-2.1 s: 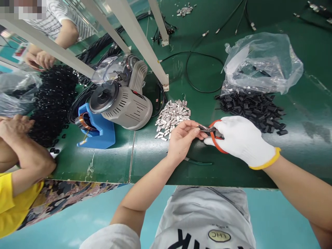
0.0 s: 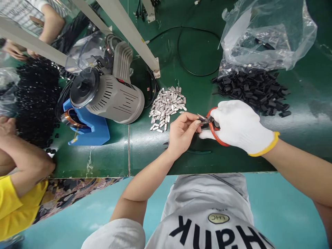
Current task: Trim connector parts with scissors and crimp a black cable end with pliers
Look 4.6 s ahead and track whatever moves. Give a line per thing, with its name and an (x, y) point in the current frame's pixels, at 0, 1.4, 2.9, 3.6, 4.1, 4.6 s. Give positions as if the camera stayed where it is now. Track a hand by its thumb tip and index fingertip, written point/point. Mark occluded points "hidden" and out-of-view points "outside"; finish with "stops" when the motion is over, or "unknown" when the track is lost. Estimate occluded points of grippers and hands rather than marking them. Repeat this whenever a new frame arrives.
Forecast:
right hand: (202, 133)/(220, 124) (200, 135)/(219, 126) (202, 134)/(221, 129) (200, 134)/(218, 129) (200, 131)/(218, 129) (201, 135)/(223, 132)

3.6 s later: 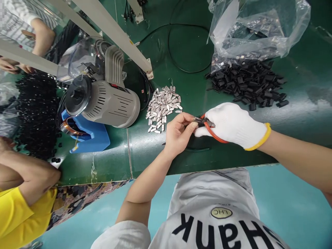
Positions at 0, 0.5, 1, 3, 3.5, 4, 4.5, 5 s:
red-handled scissors: (206, 122) (206, 120) (206, 122) hidden hidden (279, 53) (233, 97) (208, 124)
small black connector with metal tip: (199, 122) (199, 120) (198, 121) hidden hidden (239, 69) (208, 96) (195, 117)
left hand: (199, 123)/(194, 124) (197, 122)/(193, 120) (197, 124)/(193, 122) (178, 109)/(182, 104) (181, 108)/(184, 109) (179, 109)/(188, 105) (201, 90)/(201, 99) (195, 111)/(194, 127)

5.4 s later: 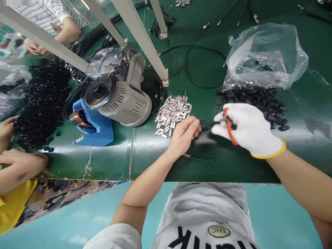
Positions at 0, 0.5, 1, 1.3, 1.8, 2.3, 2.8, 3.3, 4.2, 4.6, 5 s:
red-handled scissors: (228, 123) (218, 127) (218, 131) (217, 129) (218, 132) (218, 132) (217, 129) (218, 133) stops
small black connector with metal tip: (203, 122) (206, 128) (207, 130) (208, 129) (211, 132) (211, 131) (212, 130) (213, 134) (212, 135) (211, 134) (211, 131)
left hand: (201, 120)/(198, 132) (202, 126)/(204, 131) (202, 125)/(204, 131) (202, 125)/(206, 128) (210, 132)/(208, 129) (209, 131)/(208, 129) (209, 129)/(207, 127) (212, 132)/(210, 133) (212, 136)/(209, 138) (211, 135)/(208, 138) (211, 133)/(211, 133)
right hand: (214, 128)/(221, 123) (212, 136)/(227, 131) (211, 137)/(227, 133) (210, 135)/(227, 133) (210, 137)/(225, 133) (210, 138)/(226, 134) (210, 136)/(226, 132) (208, 141)/(226, 134) (209, 144)/(226, 136) (209, 142)/(229, 139) (209, 141)/(228, 136)

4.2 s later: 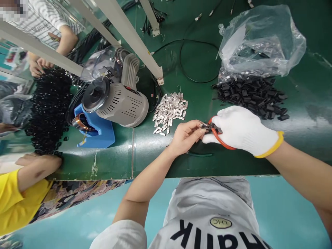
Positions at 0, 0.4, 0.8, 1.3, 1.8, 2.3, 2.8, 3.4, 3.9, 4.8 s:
red-handled scissors: (213, 129) (213, 128) (213, 127) (213, 128) (211, 132) (210, 128) (210, 128) (209, 128) (211, 128) (221, 117)
small black connector with metal tip: (206, 129) (206, 128) (205, 125) (201, 126) (199, 129) (197, 125) (196, 122) (196, 124) (199, 126) (203, 121)
left hand: (206, 131)/(204, 133) (206, 129)/(204, 133) (205, 128)/(205, 128) (199, 122)/(200, 131) (195, 125)/(196, 136) (195, 123)/(198, 131) (194, 121)/(197, 129) (193, 121)/(196, 131) (198, 121)/(200, 130) (197, 121)/(201, 123)
right hand: (206, 139)/(223, 129) (206, 136)/(226, 132) (205, 136)/(225, 130) (203, 136)/(223, 131) (198, 142)/(219, 136) (201, 134)/(219, 135) unknown

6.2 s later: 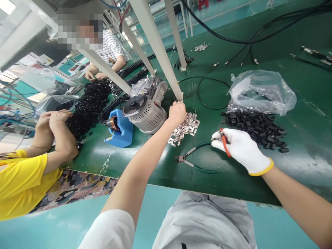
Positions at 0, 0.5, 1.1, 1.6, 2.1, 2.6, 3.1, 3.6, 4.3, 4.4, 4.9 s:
red-handled scissors: (224, 140) (229, 134) (225, 132) (219, 140) stops
small black connector with metal tip: (213, 140) (216, 132) (209, 135) (208, 137) (208, 138) (209, 139) (210, 139) (209, 139) stops
left hand: (183, 110)/(185, 110) (216, 125)/(215, 131) (207, 132)/(205, 139) (205, 133)/(201, 140) stops
right hand: (213, 142)/(216, 140) (219, 138)/(219, 132) (217, 138)/(225, 136) (216, 145)/(230, 144) (216, 145)/(230, 144) (216, 144)/(229, 144) (216, 142)/(228, 144) (214, 145)/(228, 143) (217, 143)/(231, 145) stops

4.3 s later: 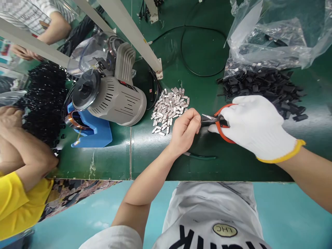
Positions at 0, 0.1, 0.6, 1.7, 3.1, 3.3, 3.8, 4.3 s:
red-handled scissors: (219, 122) (219, 121) (219, 121) (229, 116) (238, 111) (229, 121) (229, 122) (239, 104)
small black connector with metal tip: (205, 121) (205, 121) (203, 120) (210, 121) (214, 119) (211, 121) stops
left hand: (200, 115)/(197, 127) (200, 115)/(196, 126) (199, 114)/(195, 127) (209, 121)/(206, 130) (210, 118)/(207, 130) (214, 119)/(208, 134) (209, 124)/(205, 134) (206, 125)/(204, 134)
right hand: (217, 126)/(234, 125) (215, 125)/(234, 124) (214, 127)/(235, 126) (217, 121)/(220, 121) (227, 117)/(223, 115) (231, 123)/(220, 122) (223, 125)/(216, 122) (224, 117)/(222, 112)

